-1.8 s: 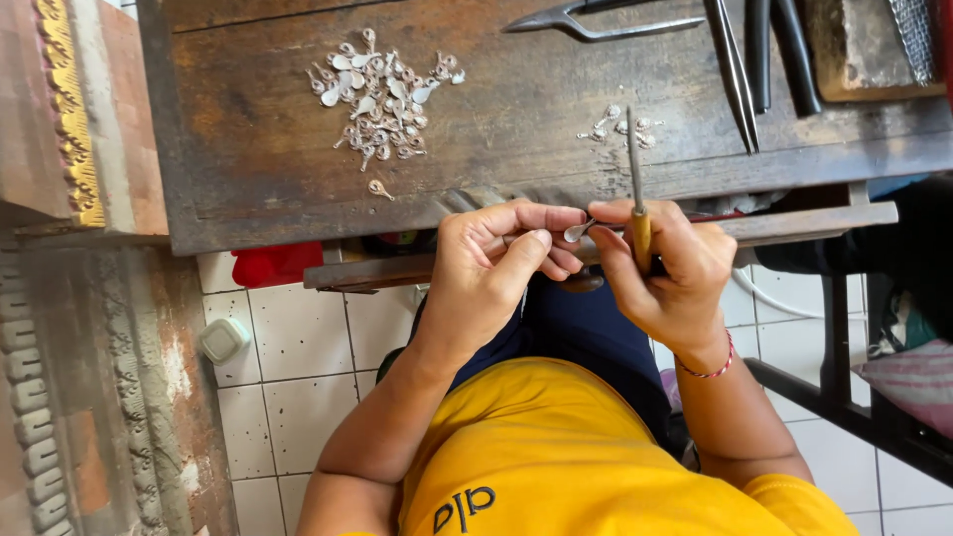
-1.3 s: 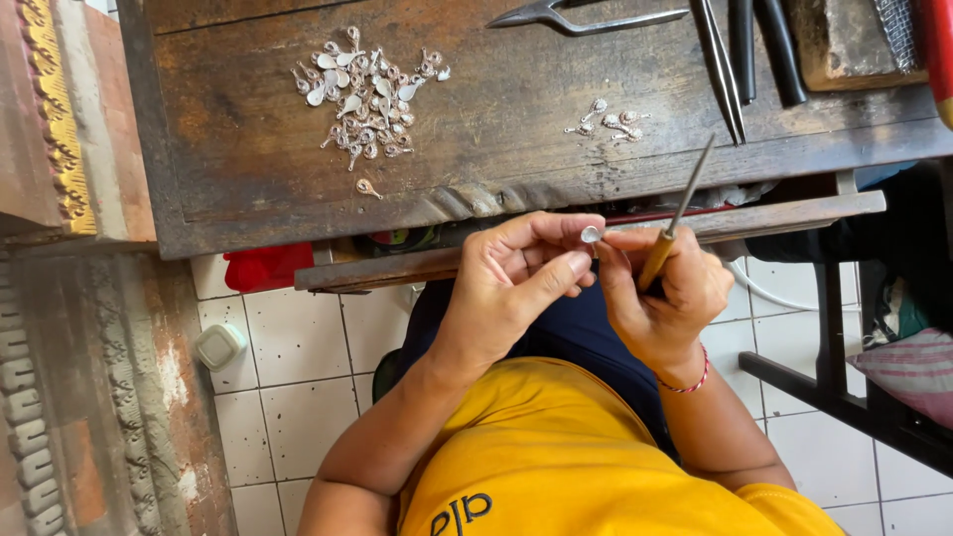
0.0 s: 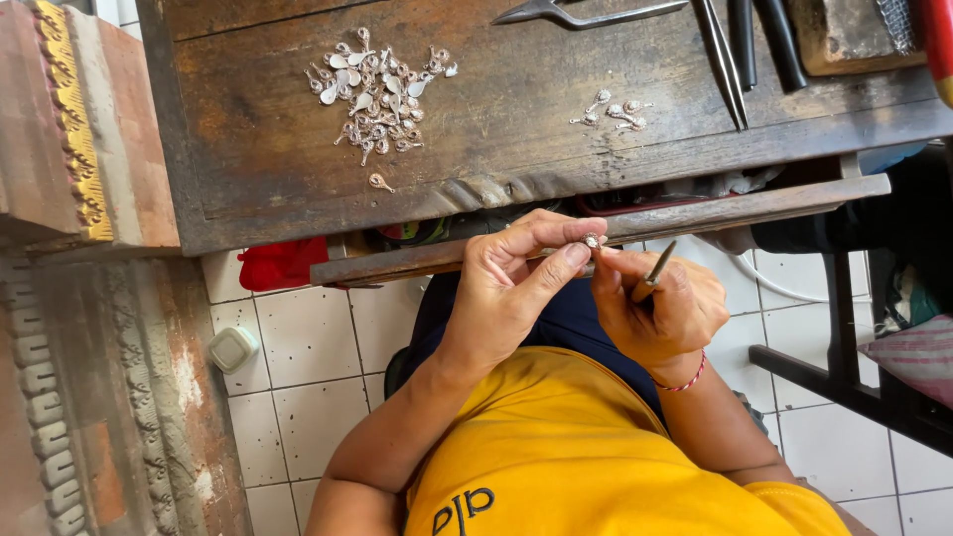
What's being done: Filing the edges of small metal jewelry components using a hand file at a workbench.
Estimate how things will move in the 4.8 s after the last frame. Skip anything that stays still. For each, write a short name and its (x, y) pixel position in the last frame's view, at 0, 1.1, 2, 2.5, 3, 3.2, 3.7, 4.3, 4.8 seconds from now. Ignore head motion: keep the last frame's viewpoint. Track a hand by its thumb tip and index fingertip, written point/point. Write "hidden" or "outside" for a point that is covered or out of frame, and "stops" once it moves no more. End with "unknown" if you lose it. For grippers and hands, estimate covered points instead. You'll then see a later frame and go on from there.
hand file with wooden handle: (651, 280) (768, 61) (765, 115) (764, 141) (716, 235) (707, 234) (714, 233) (755, 159) (775, 97)
small silver teardrop jewelry piece: (593, 243) hidden (510, 110) stops
small silver teardrop jewelry piece: (380, 182) (380, 182) (380, 182) (380, 182) (380, 182) (380, 182) (380, 182) (392, 172) (519, 131)
left hand: (589, 250)/(600, 224) (516, 102)/(524, 47) (474, 101)/(475, 63) (376, 483)/(367, 479) (404, 512)/(386, 517) (406, 508)/(393, 508) (356, 237)/(339, 245) (365, 166)/(366, 160) (404, 118)/(414, 107)
right hand: (610, 253)/(613, 250) (704, 99)/(714, 77) unknown

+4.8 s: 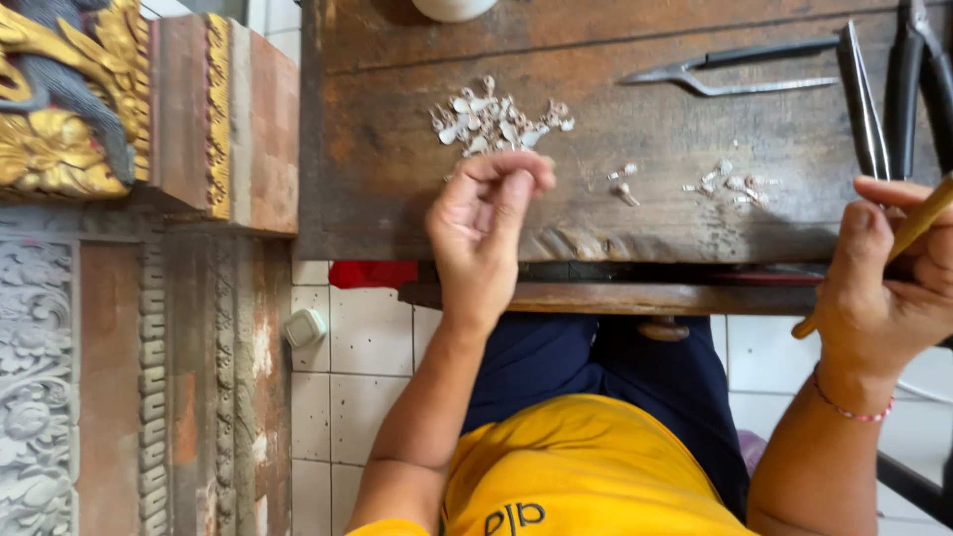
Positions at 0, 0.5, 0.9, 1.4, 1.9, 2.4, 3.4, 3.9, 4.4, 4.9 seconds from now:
hand file with wooden handle: (938, 198) (933, 200) (938, 207) (822, 320) (818, 320) (813, 320) (810, 319) (809, 323) stops
small silver teardrop jewelry piece: (625, 194) (625, 194) (635, 62) (626, 84) (619, 103) (619, 108) (626, 90) (631, 88) (631, 89) (626, 96)
left hand: (530, 184)/(540, 174) (611, 180)/(638, 179) (630, 72)/(653, 48) (623, 74)/(634, 75) (607, 79)/(631, 91) (614, 83)/(629, 94) (617, 84)/(625, 80) (621, 86)/(628, 78) (626, 95)/(627, 79) (624, 114)/(625, 73)
right hand: (874, 204)/(862, 195) (858, 209)/(853, 205) (864, 212)/(856, 203) (912, 230)/(892, 215) (909, 226)/(888, 216) (912, 228)/(890, 216) (910, 228)/(894, 215) (911, 237)/(891, 222) (910, 235)/(890, 221) (909, 242)/(888, 227)

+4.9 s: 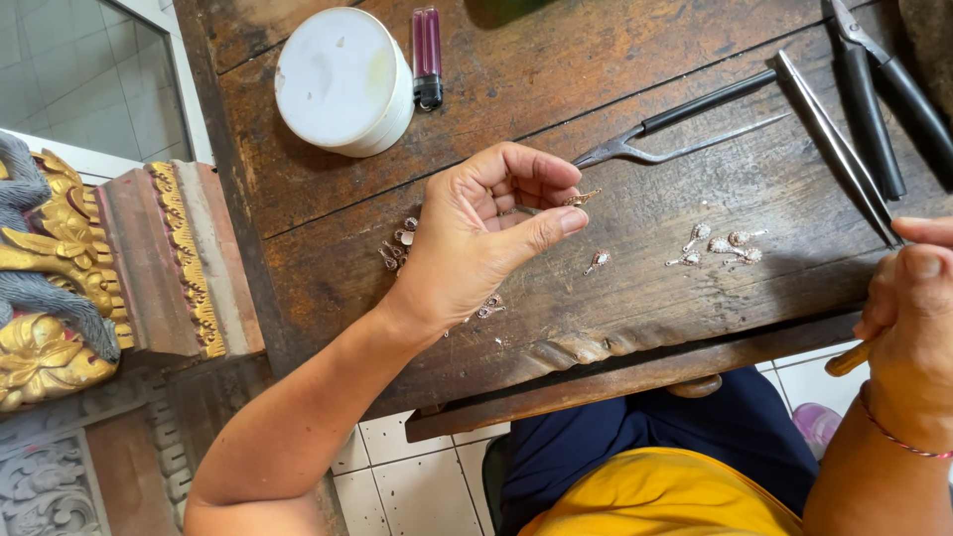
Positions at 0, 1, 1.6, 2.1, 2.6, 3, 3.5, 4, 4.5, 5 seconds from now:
hand file with wooden handle: (853, 357) (850, 358) (850, 356) (849, 356) (848, 356) outside (864, 334) (670, 396) (667, 406) (645, 353)
small silver teardrop jewelry piece: (579, 198) (573, 193) (558, 178) (571, 177) (570, 177) (577, 173) (616, 387) (602, 375) stops
left hand: (584, 224)/(570, 181) (559, 185)/(569, 190) (543, 175)/(562, 163) (554, 187)/(576, 169) (556, 186)/(574, 166) (562, 184)/(569, 166) (613, 401)/(613, 396) (603, 383)/(599, 382) (592, 380)/(597, 393) (593, 378)/(598, 396)
right hand: (937, 252)/(902, 225) (935, 255)/(901, 228) (937, 254)/(901, 228) (935, 253)/(902, 227) (931, 256)/(898, 228) (924, 232)/(890, 225) (836, 373)/(903, 282) (686, 428)/(665, 385) (698, 452)/(675, 407) (676, 398)/(655, 363)

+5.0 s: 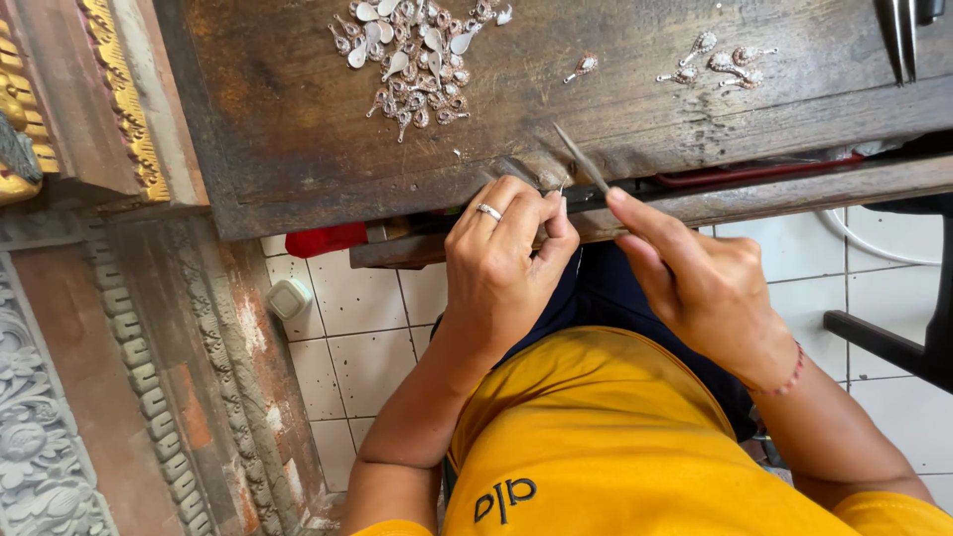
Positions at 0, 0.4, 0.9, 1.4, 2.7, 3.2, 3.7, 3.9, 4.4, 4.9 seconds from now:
hand file with wooden handle: (609, 195) (591, 211) (679, 200) (656, 189) (568, 196) (649, 225) (670, 217) (671, 213) (700, 192) outside
small silver teardrop jewelry piece: (560, 192) (558, 191) (600, 244) (603, 265) (555, 194) (603, 251) (596, 239) (602, 233) (576, 176) hidden
left hand: (550, 197)/(552, 213) (548, 194)/(551, 214) (587, 258)/(586, 257) (586, 263)/(605, 254) (546, 197)/(550, 210) (585, 258)/(591, 259) (589, 254)/(589, 233) (594, 252)/(592, 230) (581, 180)/(578, 168) (610, 57)/(609, 8)
right hand: (630, 246)/(618, 204) (628, 250)/(602, 219) (633, 241)/(626, 222) (622, 242)/(621, 248) (611, 234)/(577, 203) (619, 249)/(613, 229) (617, 234)/(624, 225) (617, 232)/(624, 225) (651, 221)/(660, 198) (862, 32)/outside

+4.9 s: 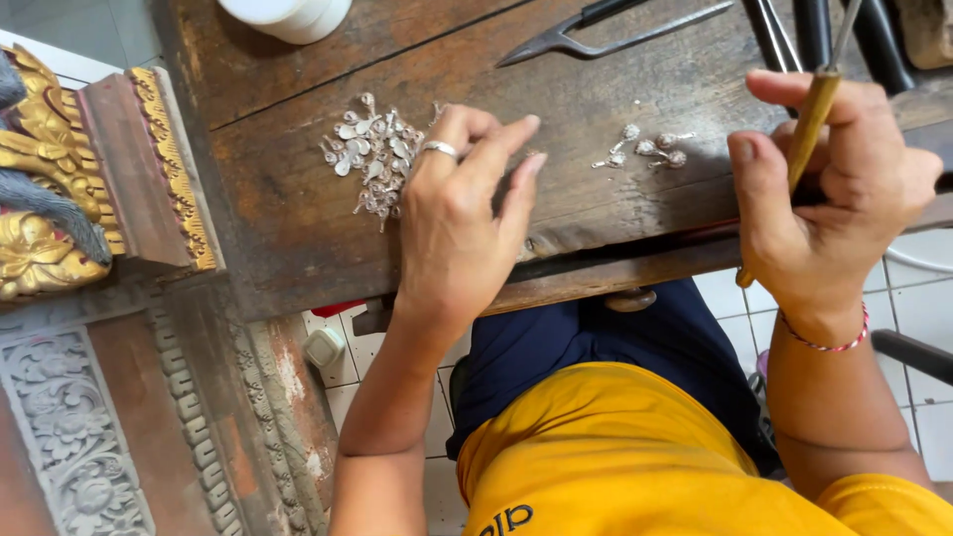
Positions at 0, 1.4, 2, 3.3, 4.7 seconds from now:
hand file with wooden handle: (826, 77) (657, 265) (629, 258) (624, 255) (580, 303)
small silver teardrop jewelry piece: hidden (548, 300) (564, 309) (552, 315) (507, 277)
left hand: (539, 161)/(530, 125) (530, 304)/(545, 287) (545, 335)/(542, 326) (532, 333)/(523, 334) (503, 287)/(504, 287)
right hand: (751, 125)/(764, 90) (609, 293)/(614, 265) (588, 292)/(592, 280) (583, 293)/(584, 280) (599, 350)/(584, 304)

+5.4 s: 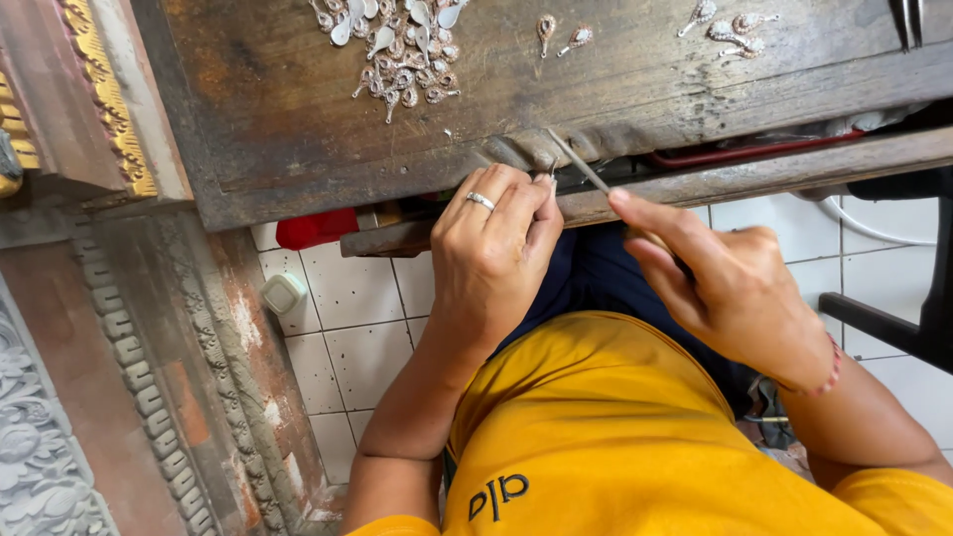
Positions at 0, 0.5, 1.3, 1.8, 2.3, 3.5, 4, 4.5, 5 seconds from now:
hand file with wooden handle: (614, 197) (575, 193) (588, 202) (601, 221) (608, 224) (660, 185) (652, 151) (603, 202) (561, 175)
small silver teardrop jewelry piece: (551, 174) (546, 172) (548, 177) (542, 173) (549, 174) (590, 237) (582, 217) (542, 177) (541, 171)
left hand: (542, 177)/(544, 202) (538, 176)/(543, 190) (539, 176)/(543, 196) (536, 176)/(544, 198) (539, 173)/(544, 194) (580, 256)/(579, 247) (579, 238)/(567, 217) (532, 189)/(537, 194) (536, 174)/(542, 201)
right hand: (636, 250)/(622, 201) (611, 239)/(588, 197) (623, 247)/(595, 211) (630, 266)/(605, 223) (630, 278)/(617, 224) (611, 229)/(603, 211) (605, 199)/(600, 196) (614, 241)/(612, 185) (599, 217)/(567, 187)

